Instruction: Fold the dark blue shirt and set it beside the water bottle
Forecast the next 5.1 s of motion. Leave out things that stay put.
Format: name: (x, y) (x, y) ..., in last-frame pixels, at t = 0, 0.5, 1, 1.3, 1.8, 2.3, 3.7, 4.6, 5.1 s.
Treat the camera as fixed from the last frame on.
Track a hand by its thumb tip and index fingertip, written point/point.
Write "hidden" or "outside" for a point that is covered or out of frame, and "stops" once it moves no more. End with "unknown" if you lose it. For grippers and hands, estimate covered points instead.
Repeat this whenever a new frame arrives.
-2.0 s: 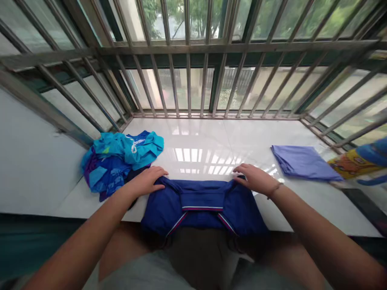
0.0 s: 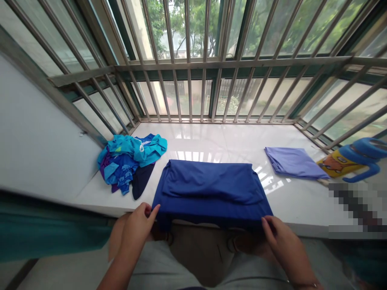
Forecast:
dark blue polo shirt: (210, 193) (209, 195) (213, 220) (213, 231) (214, 236) (213, 223) (210, 170) (210, 175) (211, 174)
left hand: (156, 206)/(151, 213) (159, 217)/(158, 220) (134, 226)/(137, 225) (155, 259)/(159, 262) (138, 270)/(144, 262) (116, 238)/(119, 227) (175, 155)/(173, 154) (160, 194)/(165, 195) (170, 181)/(165, 176)
right hand: (261, 221)/(260, 221) (259, 226)/(263, 231) (294, 232)/(283, 228) (278, 248)/(272, 247) unknown

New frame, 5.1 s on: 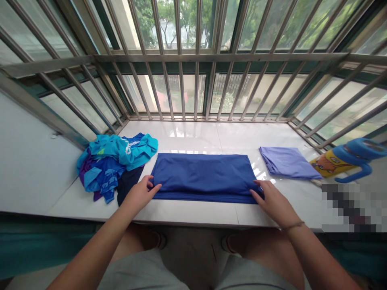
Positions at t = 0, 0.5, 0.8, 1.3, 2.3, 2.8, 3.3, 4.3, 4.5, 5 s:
dark blue polo shirt: (204, 177) (202, 176) (201, 177) (201, 177) (195, 185) (192, 182) (195, 185) (192, 188) stops
left hand: (160, 187)/(155, 180) (163, 176)/(160, 171) (159, 186)/(158, 180) (158, 183)/(159, 178) (182, 169)/(180, 168) (184, 162)/(182, 158) (174, 162)/(174, 161) (186, 172)/(183, 163) stops
right hand: (252, 191)/(250, 184) (246, 182)/(243, 184) (247, 188)/(245, 192) (248, 186)/(255, 191) (178, 203)/(176, 204) (179, 196)/(174, 199) (165, 215)/(167, 216) (203, 166)/(210, 158) (198, 185)/(202, 174) (192, 215)/(197, 218)

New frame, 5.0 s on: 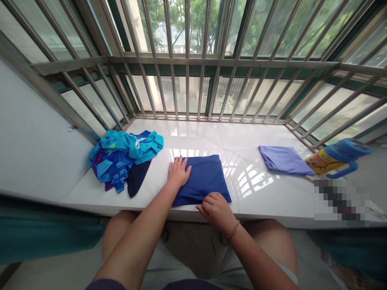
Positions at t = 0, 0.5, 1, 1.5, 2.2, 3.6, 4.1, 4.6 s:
dark blue polo shirt: (201, 180) (198, 180) (205, 180) (261, 159) hidden (284, 161) stops
turquoise shirt: (131, 146) (131, 146) (131, 146) (131, 146) (131, 146) (180, 168) (208, 181) (206, 180)
left hand: (189, 166)/(186, 158) (189, 166)/(186, 159) (177, 160)/(172, 154) (177, 162)/(173, 154) (177, 162)/(173, 154) (230, 207)/(234, 206) (203, 194)/(205, 187) (193, 188)/(195, 185)
right hand: (198, 204)/(202, 207) (214, 181)/(219, 180) (220, 172)/(221, 173) (274, 150)/(278, 151) unknown

